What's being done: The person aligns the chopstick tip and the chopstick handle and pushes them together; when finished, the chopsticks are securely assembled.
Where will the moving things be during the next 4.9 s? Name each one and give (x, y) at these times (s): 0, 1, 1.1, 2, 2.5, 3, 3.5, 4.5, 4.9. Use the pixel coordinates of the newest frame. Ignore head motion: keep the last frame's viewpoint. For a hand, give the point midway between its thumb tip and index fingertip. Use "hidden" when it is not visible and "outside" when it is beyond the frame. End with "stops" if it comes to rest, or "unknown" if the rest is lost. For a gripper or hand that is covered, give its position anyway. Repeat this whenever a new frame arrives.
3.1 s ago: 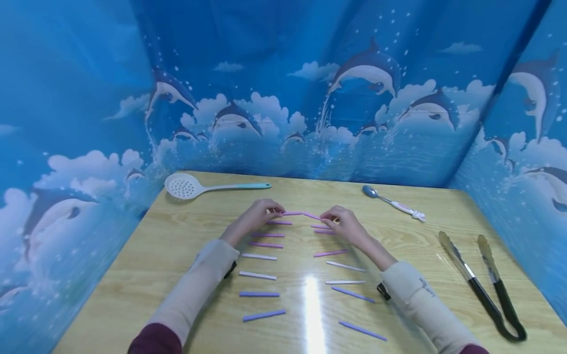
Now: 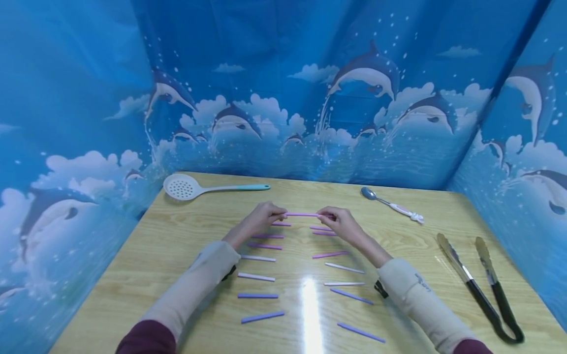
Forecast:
left hand: (286, 216) (287, 210) (286, 210) (281, 217) (280, 217) (279, 216) (273, 220) (274, 225) (279, 221)
right hand: (317, 217) (321, 212) (321, 213) (318, 221) (317, 221) (319, 219) (328, 224) (329, 228) (322, 226)

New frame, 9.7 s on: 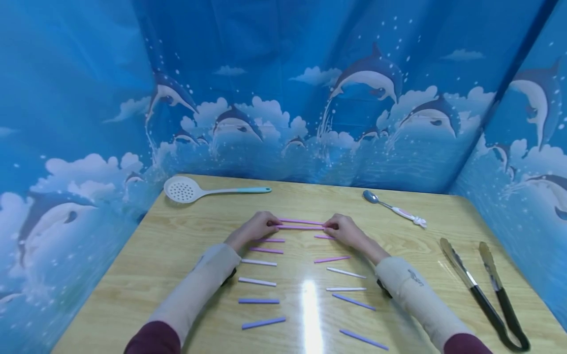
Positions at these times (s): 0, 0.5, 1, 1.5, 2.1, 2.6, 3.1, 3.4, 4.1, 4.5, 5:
pink chopstick handle: (270, 240) (270, 240) (270, 240) (270, 240) (272, 240) (273, 240) (279, 235) (285, 233) (287, 232) stops
pink chopstick tip: (327, 238) (327, 238) (327, 238) (327, 238) (329, 238) (329, 239) (321, 236) (314, 237) stops
left hand: (279, 228) (280, 227) (275, 225) (267, 229) (267, 239) (267, 241) (273, 236) (278, 235) (279, 233) stops
right hand: (322, 229) (323, 230) (327, 228) (335, 232) (332, 240) (333, 239) (326, 238) (318, 239) stops

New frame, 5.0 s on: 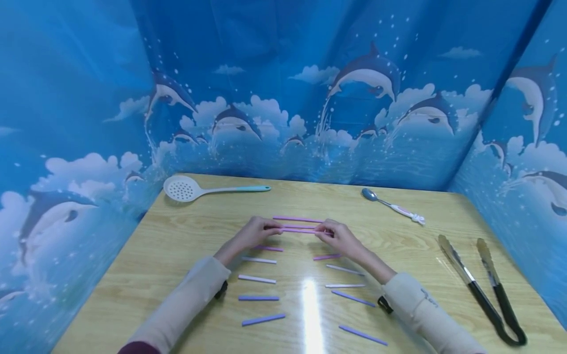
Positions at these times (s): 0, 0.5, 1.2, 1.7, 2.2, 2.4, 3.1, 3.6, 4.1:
left hand: (282, 230) (284, 229) (281, 227) (276, 233) (278, 235) (278, 234) (278, 234) (275, 233) (263, 238)
right hand: (314, 235) (316, 233) (319, 233) (319, 238) (320, 238) (320, 237) (320, 238) (323, 236) (330, 243)

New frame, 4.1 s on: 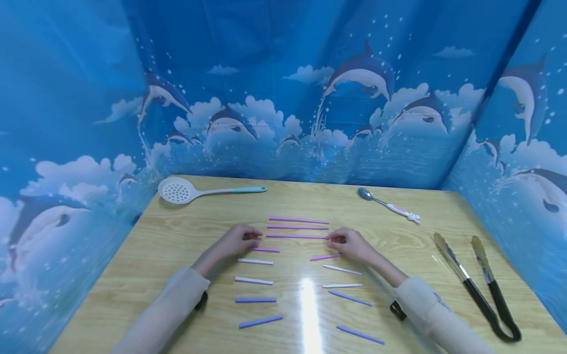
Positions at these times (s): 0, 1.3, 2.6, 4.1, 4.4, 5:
pink chopstick handle: (264, 250) (266, 248) (279, 244) (283, 241) stops
pink chopstick tip: (327, 257) (324, 255) (306, 246) (306, 242) stops
left hand: (260, 239) (260, 249) (271, 245) (277, 243) stops
right hand: (326, 243) (327, 256) (310, 249) (312, 244) stops

